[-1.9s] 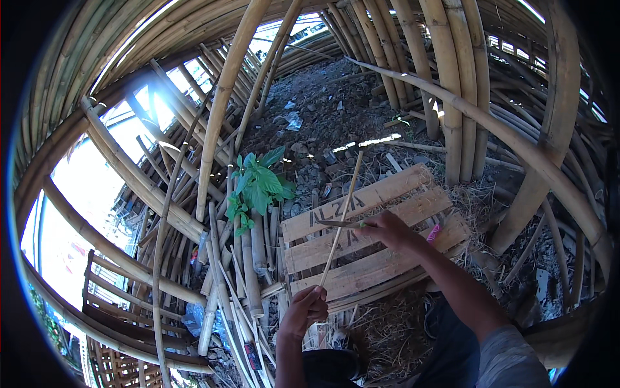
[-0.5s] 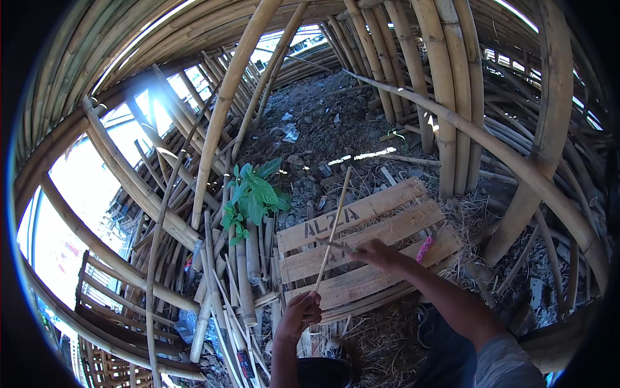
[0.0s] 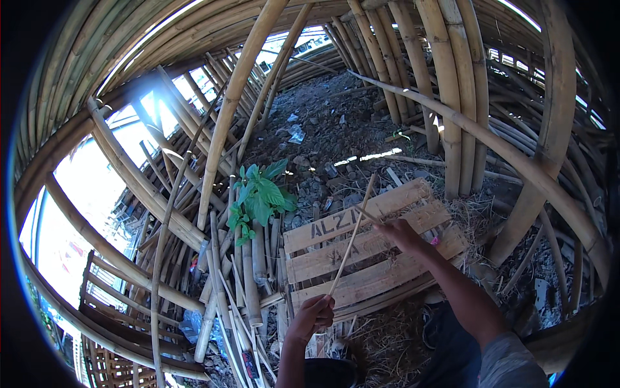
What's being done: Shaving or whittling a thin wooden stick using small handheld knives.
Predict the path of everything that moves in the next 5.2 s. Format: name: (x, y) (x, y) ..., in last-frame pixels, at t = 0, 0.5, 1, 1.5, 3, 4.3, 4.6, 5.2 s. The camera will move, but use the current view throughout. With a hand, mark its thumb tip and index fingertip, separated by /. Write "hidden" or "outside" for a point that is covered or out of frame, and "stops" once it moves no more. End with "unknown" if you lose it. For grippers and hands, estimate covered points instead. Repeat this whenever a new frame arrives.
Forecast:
thin bamboo stick: (349, 248) (351, 251) (345, 252) (359, 248) (330, 244) (341, 245) (338, 245) (344, 254)
small knife with green handle: (373, 218) (379, 204) (329, 279) (375, 215) (333, 260) (345, 257) (329, 278) (378, 209)
left hand: (327, 298)/(330, 308) (327, 297)/(330, 308) (324, 295)/(327, 306) (335, 295)/(338, 305) (313, 291)/(317, 304) (321, 291)/(327, 302) (318, 292)/(324, 303) (323, 299)/(326, 310)
right hand: (376, 226)/(387, 239) (381, 208)/(392, 222) (343, 285)/(358, 281) (380, 221)/(388, 233) (342, 271)/(355, 266) (353, 261)/(369, 264) (339, 283)/(354, 277) (376, 217)/(387, 226)

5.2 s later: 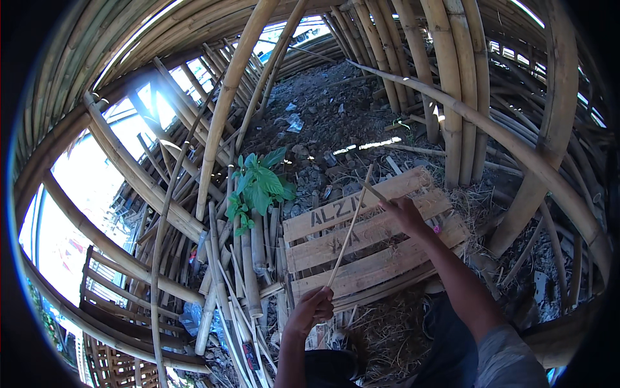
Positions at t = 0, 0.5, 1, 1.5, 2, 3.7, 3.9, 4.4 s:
thin bamboo stick: (346, 242) (341, 234) (357, 241) (348, 233) (351, 236) (371, 238) (358, 236) (354, 237)
small knife with green handle: (380, 196) (335, 252) (389, 186) (342, 245) (375, 197) (416, 177) (411, 179) (376, 194)
left hand: (325, 288)/(327, 299) (321, 282)/(325, 293) (333, 286)/(336, 297) (327, 282)/(329, 295) (329, 282)/(332, 293) (340, 288)/(342, 301) (334, 285)/(337, 296) (331, 283)/(334, 296)
right hand: (378, 204)/(388, 214) (347, 257)/(361, 255) (390, 192)/(397, 202) (352, 251)/(372, 254) (374, 202)/(383, 210) (409, 182)/(414, 195) (411, 185)/(419, 201) (381, 201)/(387, 210)

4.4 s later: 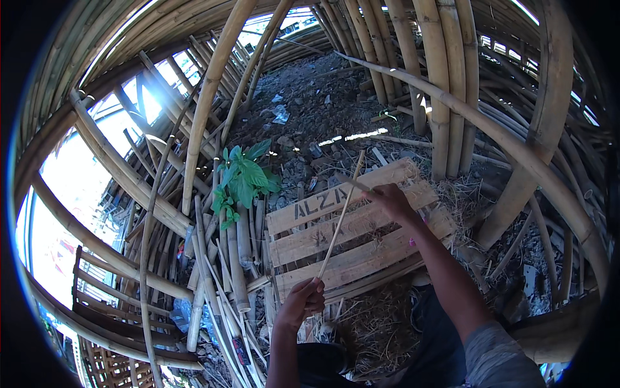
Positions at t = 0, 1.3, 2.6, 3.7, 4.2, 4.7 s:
thin bamboo stick: (337, 231) (323, 216) (345, 224) (350, 232) (327, 228) (325, 228)
small knife with green handle: (359, 186) (345, 209) (375, 173) (392, 171) (358, 197) (364, 191)
left hand: (315, 278)/(318, 290) (304, 264)/(304, 277) (319, 270)/(316, 285) (325, 271)/(322, 286) (312, 264)/(310, 271) (309, 264)/(306, 270)
right hand: (365, 193)/(371, 203) (354, 218)/(365, 219) (377, 180)/(388, 195) (391, 177)/(403, 194) (363, 208)/(380, 217) (363, 201)/(379, 210)

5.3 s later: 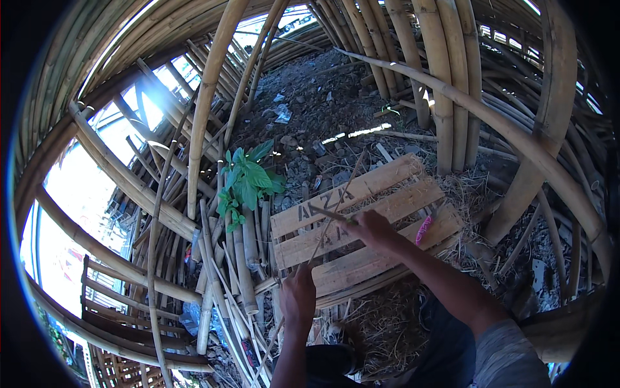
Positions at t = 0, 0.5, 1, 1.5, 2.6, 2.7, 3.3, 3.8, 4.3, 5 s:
thin bamboo stick: (326, 227) (338, 225) (331, 222) (337, 228) (329, 229) (331, 228) (350, 227) (331, 225) (330, 224) (335, 221)
small knife with green handle: (336, 217) (402, 175) (336, 225) (348, 216) (343, 222) (343, 215) (423, 165) (348, 204) (332, 235) (412, 164)
left hand: (309, 269)/(309, 269) (313, 270)/(313, 271) (307, 271)/(308, 285) (317, 272)/(317, 287) (311, 272)/(312, 287) (312, 272)/(313, 287) (326, 275)/(326, 288) (310, 276)/(309, 292) (310, 271)/(311, 286) (316, 271)/(316, 285)
right hand: (339, 225)/(361, 233) (397, 185)/(410, 193) (348, 229)/(360, 226) (357, 218)/(376, 225) (349, 222)/(366, 228) (353, 222)/(367, 225) (419, 168)/(422, 181) (351, 214)/(367, 220) (344, 239)/(364, 237) (410, 167)/(425, 178)

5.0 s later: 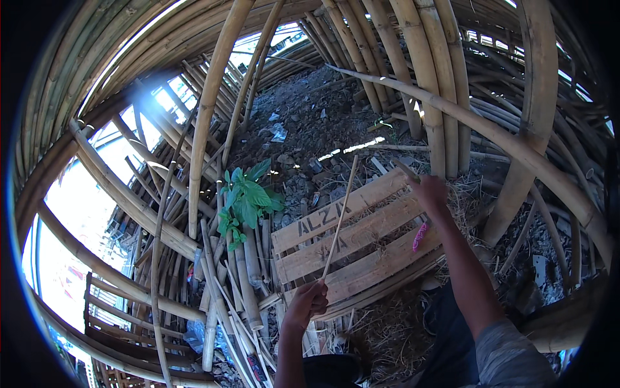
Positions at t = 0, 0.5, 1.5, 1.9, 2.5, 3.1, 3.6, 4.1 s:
thin bamboo stick: (337, 233) (336, 232) (331, 233) (334, 233) (332, 231) (330, 234) (338, 235) (359, 236)
small knife with green handle: (410, 174) (329, 254) (324, 258) (324, 261) (381, 189) (343, 225) (337, 235) (419, 168)
left hand: (321, 281)/(322, 295) (317, 280)/(319, 295) (316, 279)/(317, 293) (318, 280)/(318, 294) (317, 278)/(321, 293) (316, 282)/(317, 297) (322, 284)/(321, 299) (339, 283)/(338, 297)
right hand: (408, 177)/(423, 186) (341, 260)/(355, 255) (335, 263)/(353, 255) (338, 259)/(355, 252) (377, 196)/(388, 212) (349, 229)/(367, 236) (351, 227)/(371, 231) (417, 171)/(426, 187)

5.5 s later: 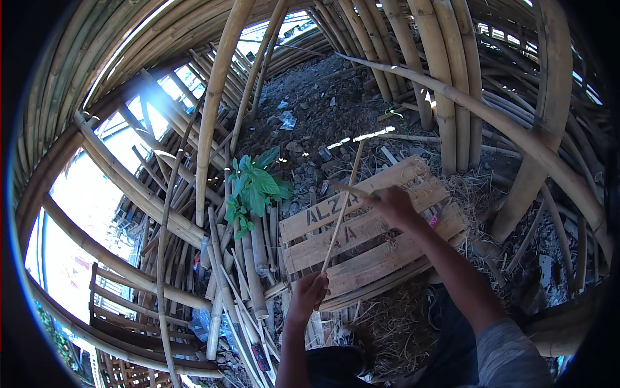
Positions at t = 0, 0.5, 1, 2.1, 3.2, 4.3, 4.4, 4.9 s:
small knife with green handle: (357, 192) (340, 223) (333, 245) (364, 198) (348, 207) (332, 237) (329, 244) (360, 196)
right hand: (362, 207)/(379, 210) (347, 232)/(366, 233) (343, 253)/(360, 246) (362, 204)/(382, 214) (354, 219)/(371, 216) (348, 238)/(361, 232) (339, 254)/(353, 244) (360, 206)/(380, 215)

